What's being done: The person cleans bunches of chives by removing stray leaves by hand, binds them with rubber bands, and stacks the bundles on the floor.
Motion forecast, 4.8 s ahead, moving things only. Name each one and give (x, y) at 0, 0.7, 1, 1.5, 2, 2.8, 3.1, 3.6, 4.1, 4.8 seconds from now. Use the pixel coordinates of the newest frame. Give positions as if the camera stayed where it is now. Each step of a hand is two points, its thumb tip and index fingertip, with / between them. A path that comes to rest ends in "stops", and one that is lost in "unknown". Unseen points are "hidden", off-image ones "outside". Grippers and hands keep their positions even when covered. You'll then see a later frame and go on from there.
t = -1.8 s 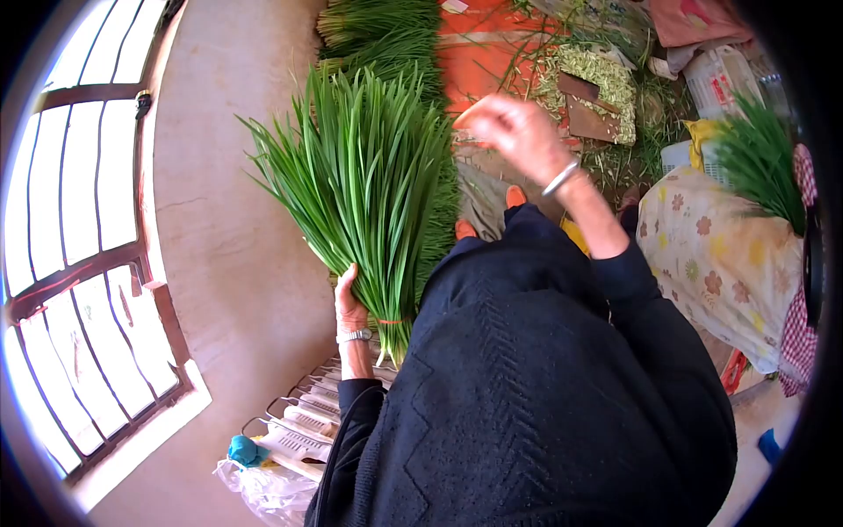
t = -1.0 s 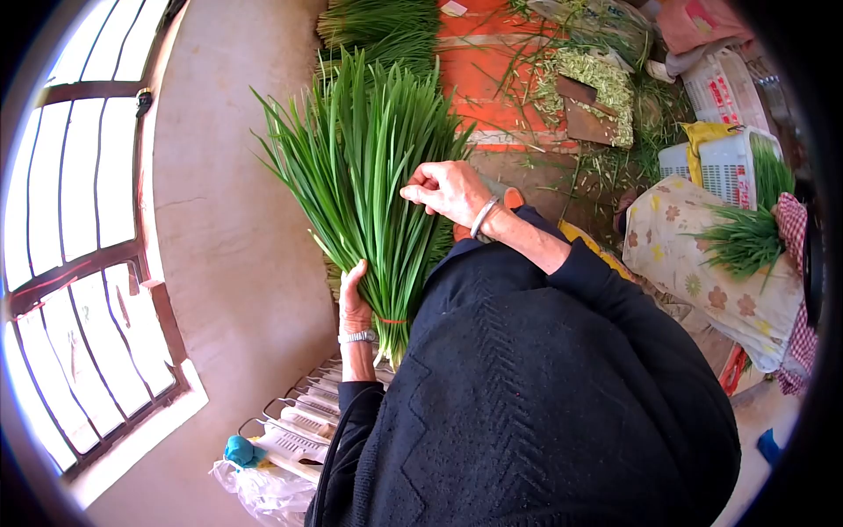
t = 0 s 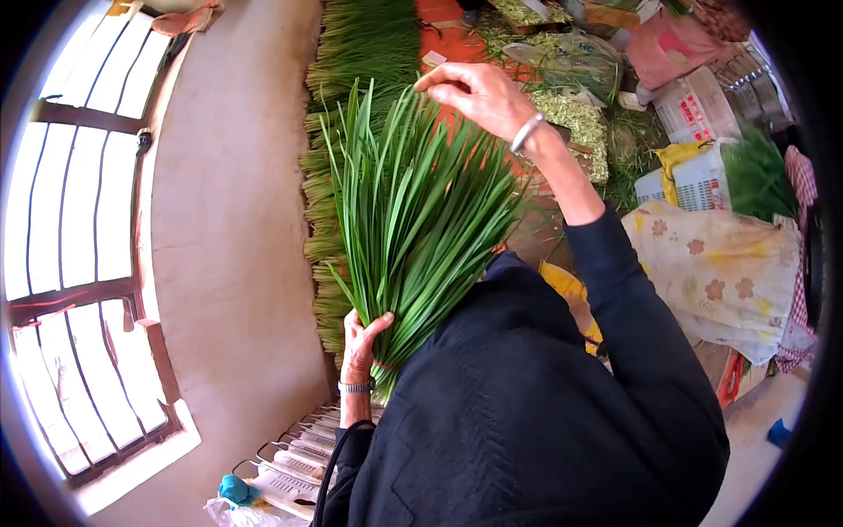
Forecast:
bunch of green chives tied with a red band: (408, 237) (410, 236) (407, 235) (398, 231) (475, 137) (405, 187) (363, 210) (392, 247) (375, 251) (380, 250)
left hand: (388, 317)/(386, 303) (392, 321)/(388, 310) (393, 322)/(390, 310) (380, 304)/(375, 291) (473, 201)/(449, 161) (371, 235)/(387, 228) (338, 260)/(352, 250) (365, 300)/(374, 290) (349, 301)/(358, 296) (354, 308)/(360, 301)
right hand: (433, 94)/(428, 90) (415, 139)/(416, 129) (421, 132)/(425, 130) (543, 101)/(559, 80) (489, 165)/(444, 170) (461, 185)/(439, 188) (516, 168)/(508, 158) (383, 228)/(366, 207) (419, 249)/(409, 233) (370, 183)/(380, 172)

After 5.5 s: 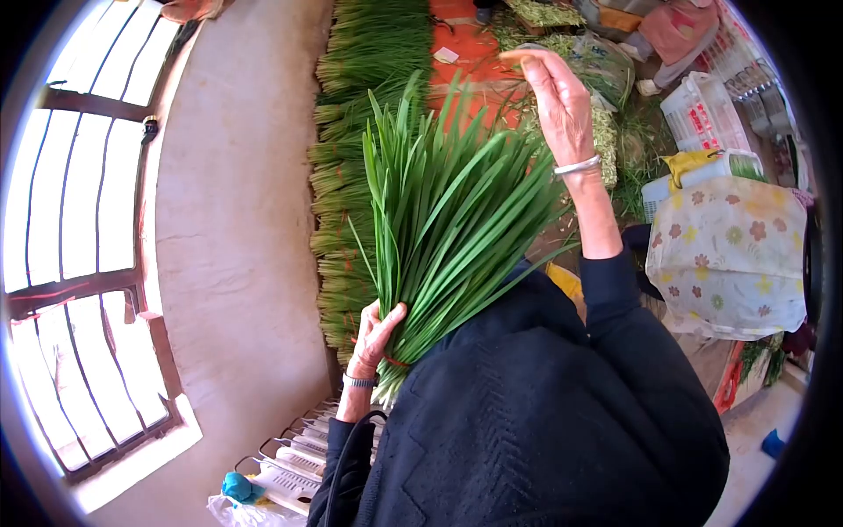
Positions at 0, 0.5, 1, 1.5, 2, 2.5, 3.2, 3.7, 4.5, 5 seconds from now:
bunch of green chives tied with a red band: (428, 244) (435, 239) (437, 237) (439, 227) (386, 195) (458, 103) (545, 148) (523, 133) (477, 132) (466, 140)
left hand: (403, 306)/(410, 299) (410, 303)/(418, 296) (408, 294)/(414, 288) (399, 285)/(407, 280) (357, 230)/(381, 226) (462, 145)/(465, 134) (507, 181)/(521, 170) (531, 201)/(522, 172) (519, 165)/(510, 155) (501, 167)/(497, 157)
right hand: (522, 60)/(511, 63) (419, 135)/(420, 122) (422, 123)/(436, 121) (519, 75)/(506, 54) (536, 141)/(532, 116) (487, 138)/(501, 109) (589, 182)/(590, 161) (564, 164)/(565, 144) (587, 135)/(590, 120) (530, 158)/(531, 146)

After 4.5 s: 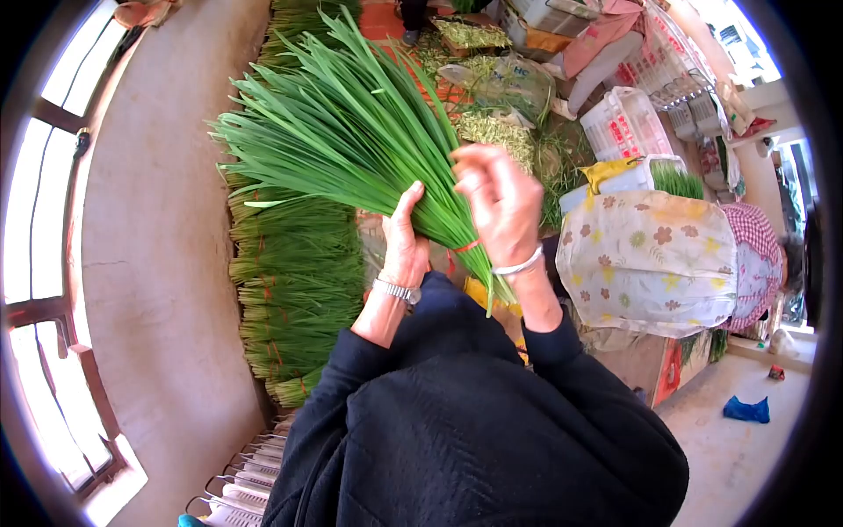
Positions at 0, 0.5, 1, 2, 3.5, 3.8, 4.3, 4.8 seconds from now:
bunch of green chives tied with a red band: (382, 158) (371, 166) (366, 155) (373, 177) (358, 148) (365, 150) (358, 157) (366, 171)
left hand: (420, 187)/(414, 178) (403, 190)/(401, 180) (406, 188)/(397, 178) (397, 197)/(404, 191) (373, 243)/(371, 217) (376, 246)/(369, 219) (371, 257)/(367, 228) (375, 273)/(370, 244)
right hand: (480, 158)/(485, 143) (430, 181)/(431, 169) (421, 173)/(428, 168) (450, 190)/(438, 192) outside outside/(472, 3) outside (575, 41)/(549, 31)

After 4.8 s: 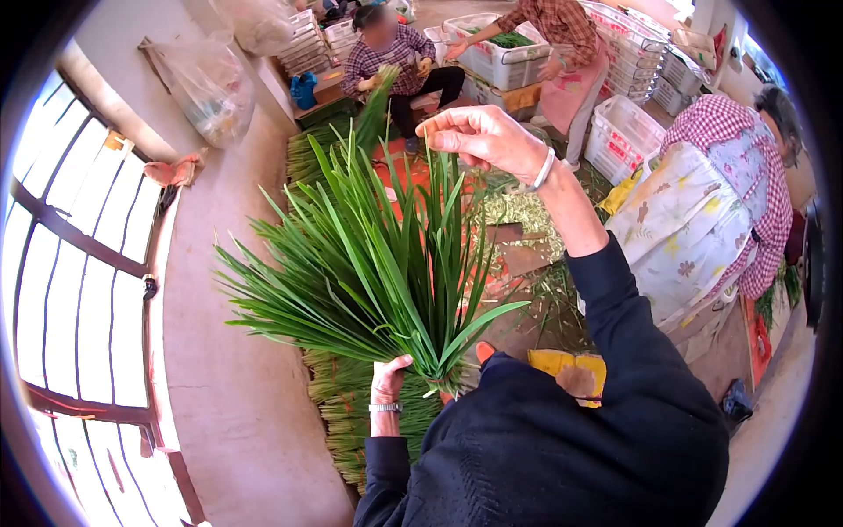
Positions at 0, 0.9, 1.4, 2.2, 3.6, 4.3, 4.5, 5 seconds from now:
bunch of green chives tied with a red band: (382, 283) (381, 270) (414, 275) (418, 289) (385, 261) (420, 237) (429, 253) (427, 241)
left hand: (410, 359)/(402, 338) (405, 336)/(396, 317) (426, 339)/(418, 324) (425, 346)/(422, 330) (366, 263)/(381, 260) (412, 250)/(447, 247) (424, 254)/(438, 248) (458, 259)/(459, 254)
right hand: (433, 141)/(424, 140) (417, 108)/(417, 112) (352, 145)/(344, 140) (347, 165)/(357, 175) (429, 288)/(429, 288) (477, 259)/(456, 274) (489, 271)/(476, 285) (509, 257)/(509, 252)

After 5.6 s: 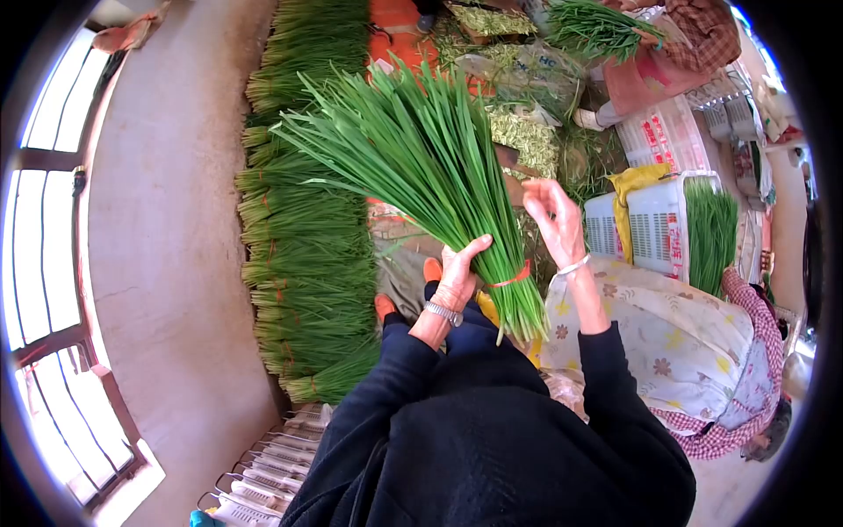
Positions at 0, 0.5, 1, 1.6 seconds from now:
bunch of green chives tied with a red band: (448, 191) (445, 172) (450, 185) (451, 217)
left hand: (488, 238)/(476, 220) (507, 229)/(494, 213) (504, 253)/(494, 235) (450, 205)/(454, 200)
right hand: (530, 198)/(529, 187) (407, 90)/(418, 91) (426, 59)/(419, 63) (533, 221)/(537, 179)

